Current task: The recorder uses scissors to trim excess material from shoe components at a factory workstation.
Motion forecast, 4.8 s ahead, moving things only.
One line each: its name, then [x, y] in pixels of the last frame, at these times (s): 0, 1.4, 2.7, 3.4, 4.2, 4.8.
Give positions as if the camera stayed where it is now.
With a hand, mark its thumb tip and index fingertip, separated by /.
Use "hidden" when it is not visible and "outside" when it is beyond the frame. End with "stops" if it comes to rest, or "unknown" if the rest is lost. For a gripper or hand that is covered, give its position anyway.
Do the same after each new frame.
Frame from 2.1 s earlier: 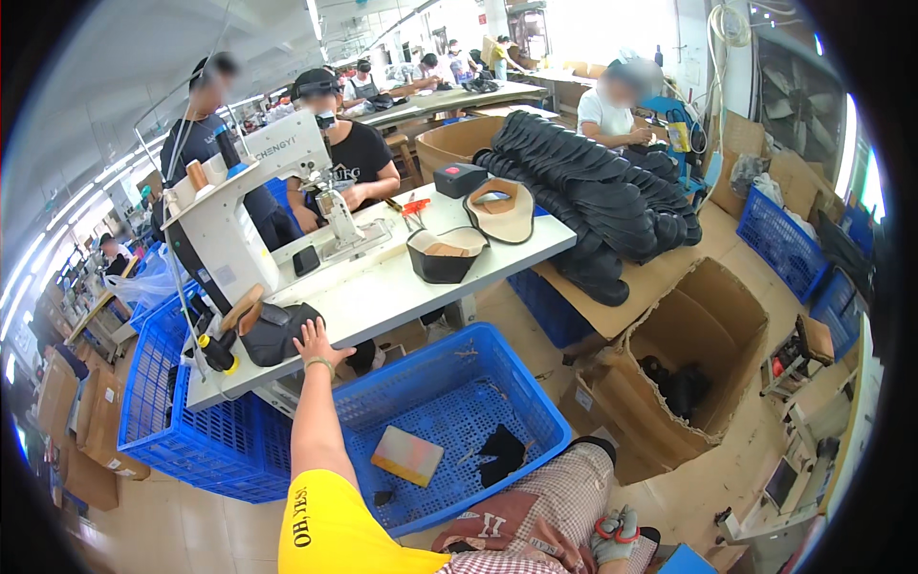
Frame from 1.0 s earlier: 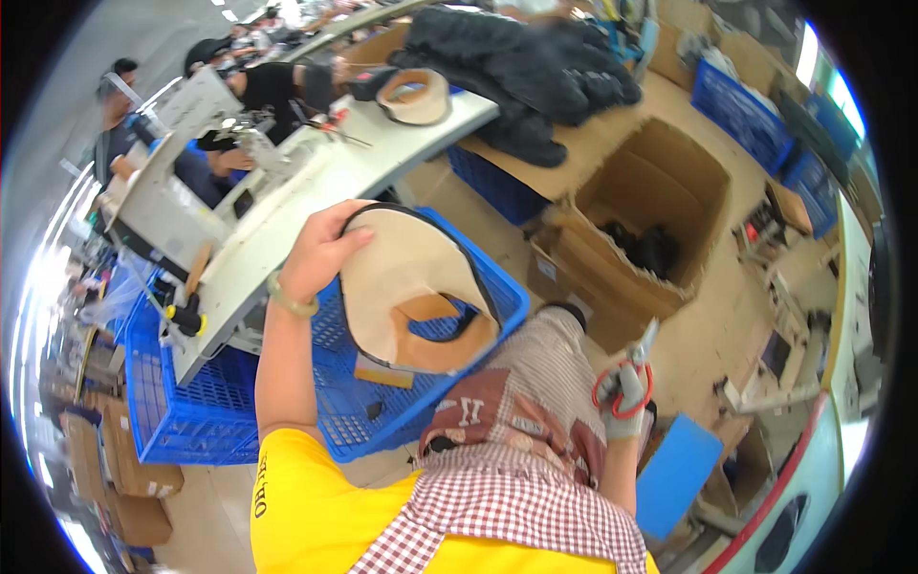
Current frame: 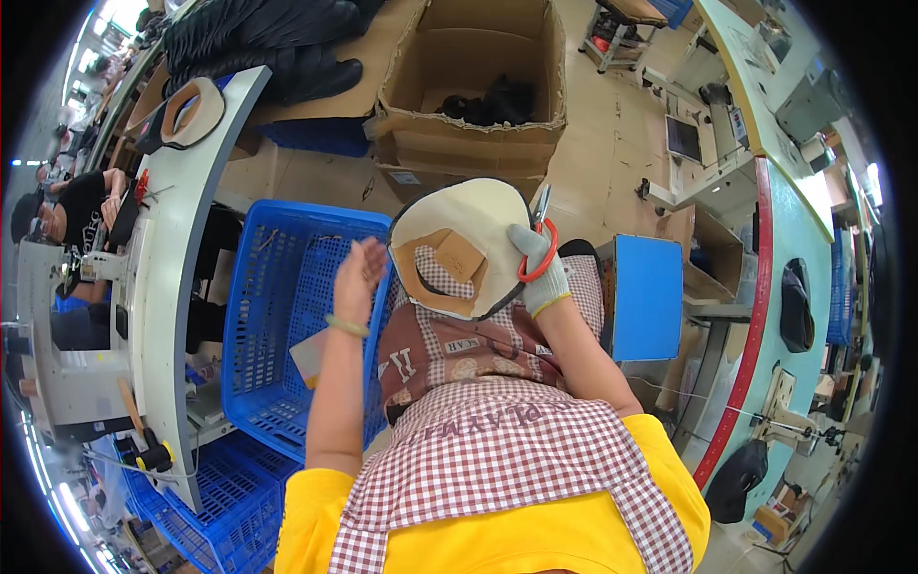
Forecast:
red-handled scissors: [539, 238] [547, 218] [566, 210] [554, 193] [487, 282] [498, 220]
black shoe upper with cream and tan lining: [459, 251] [477, 235] [487, 243] [474, 243] [425, 196] [454, 211]
left hand: [355, 244]/[376, 241] [422, 242]/[446, 237] [414, 245]/[428, 260] [456, 301]/[453, 308] [397, 233]/[404, 231] [425, 241]/[433, 246]
right hand: [512, 227]/[507, 217] [526, 215]/[530, 200] [545, 197]/[551, 192] [535, 180]/[538, 181] [486, 299]/[467, 257] [474, 233]/[498, 180]

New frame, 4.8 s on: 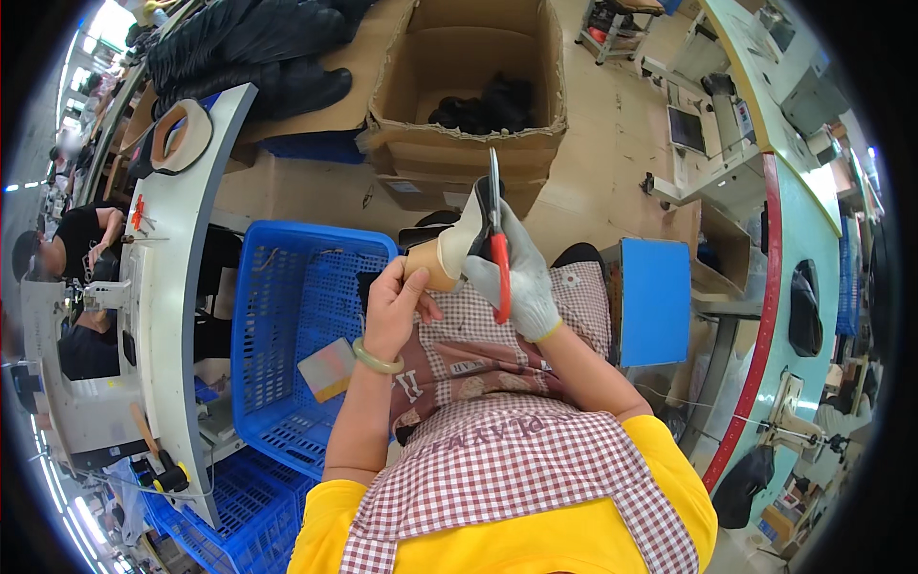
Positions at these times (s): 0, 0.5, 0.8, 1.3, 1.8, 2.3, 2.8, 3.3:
red-handled scissors: [498, 244] [482, 245] [478, 251] [474, 252] [484, 260] [484, 333] [490, 332] [490, 338]
black shoe upper with cream and tan lining: [450, 244] [449, 240] [445, 243] [436, 248] [431, 246] [416, 241] [421, 244] [427, 248]
left hand: [424, 270]/[433, 273] [424, 292]/[437, 270] [430, 286]/[434, 275] [419, 280]/[415, 278] [427, 297]/[412, 255] [400, 284]/[400, 257] [403, 288]/[393, 276] [406, 298]/[390, 297]
right hand: [473, 260]/[497, 200] [455, 261]/[464, 210] [451, 269]/[451, 241] [451, 274]/[454, 239] [458, 280]/[463, 212] [491, 345]/[463, 311] [501, 329]/[466, 313] [506, 340]/[468, 317]

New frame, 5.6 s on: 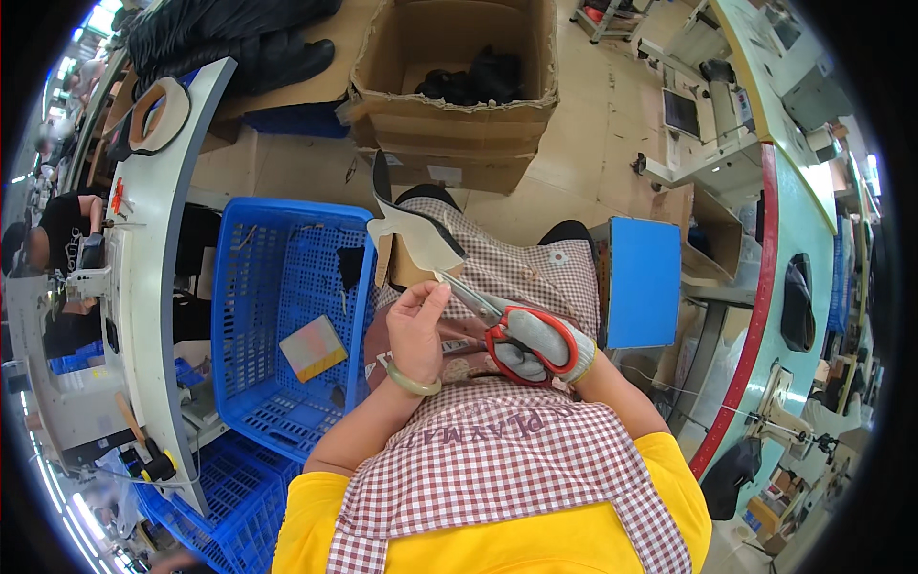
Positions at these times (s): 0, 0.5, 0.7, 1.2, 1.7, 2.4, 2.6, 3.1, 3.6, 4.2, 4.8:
red-handled scissors: [502, 323] [502, 319] [509, 318] [508, 319] [504, 310] [510, 303] [504, 302] [478, 310] [479, 314] [499, 320] [505, 321]
black shoe upper with cream and tan lining: [412, 238] [413, 237] [415, 236] [423, 234] [426, 229] [443, 245] [439, 249] [412, 259] [417, 251] [410, 270] [414, 277]
left hand: [441, 289]/[445, 290] [444, 289]/[445, 288] [442, 288]/[442, 285] [458, 290]/[460, 289] [468, 291]/[467, 290] [488, 330]/[483, 330] [472, 338]/[467, 335] [417, 338]/[411, 337] [442, 256]/[428, 229] [435, 303]/[430, 300] [444, 309]/[439, 308]
right hand: [514, 315]/[495, 331] [517, 314]/[496, 322] [522, 317]/[496, 318] [522, 312]/[497, 323] [514, 306]/[486, 297] [523, 287]/[501, 278] [518, 288]/[493, 286] [481, 295]/[461, 304] [477, 298]/[465, 314] [511, 320]/[483, 322] [499, 330]/[480, 308]

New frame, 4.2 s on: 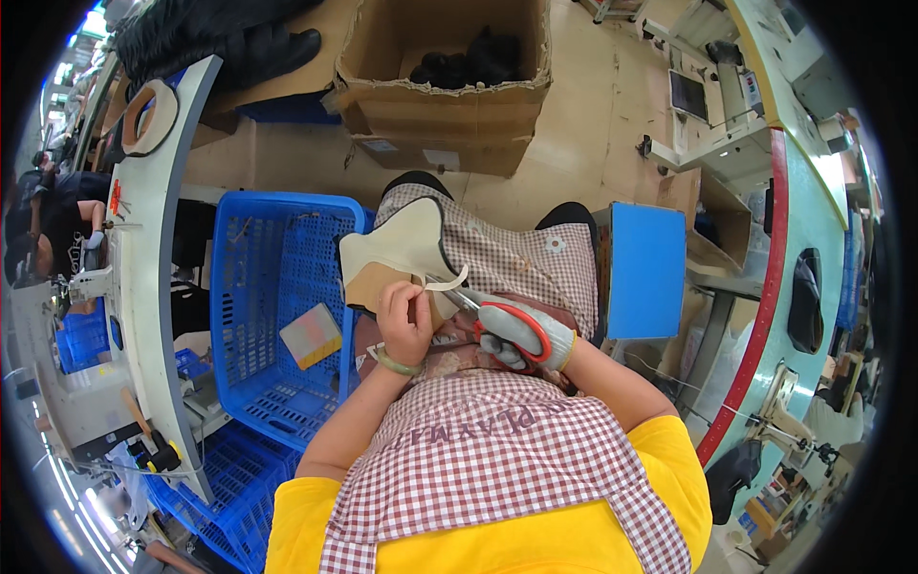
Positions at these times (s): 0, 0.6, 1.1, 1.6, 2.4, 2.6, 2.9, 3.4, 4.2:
red-handled scissors: [488, 313] [493, 314] [482, 311] [482, 296] [476, 293] [469, 289] [467, 285] [458, 296] [446, 296]
black shoe upper with cream and tan lining: [397, 261] [401, 268] [399, 273] [400, 274] [398, 273] [396, 273] [394, 271] [403, 265] [420, 245]
left hand: [423, 295]/[417, 291] [431, 301]/[426, 300] [431, 307]/[426, 306] [425, 307]/[423, 308] [430, 319]/[426, 319] [432, 329]/[426, 329] [427, 331]/[421, 334] [391, 295]/[370, 286] [391, 261]/[391, 257]
right hand: [500, 313]/[471, 314] [485, 324]/[468, 300] [475, 316]/[465, 301] [497, 275]/[480, 300] [467, 276]/[462, 293] [468, 266]/[464, 290] [466, 262]/[467, 292] [464, 274]/[457, 303] [447, 268]/[439, 299]

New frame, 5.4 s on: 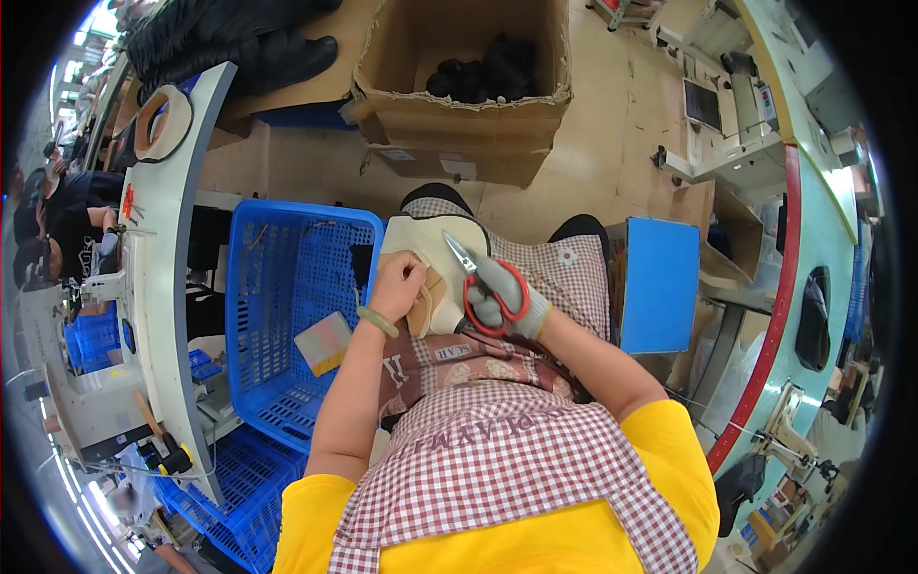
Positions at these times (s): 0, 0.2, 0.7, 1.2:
right hand: [481, 253]/[472, 277] [489, 276]/[481, 301] stops

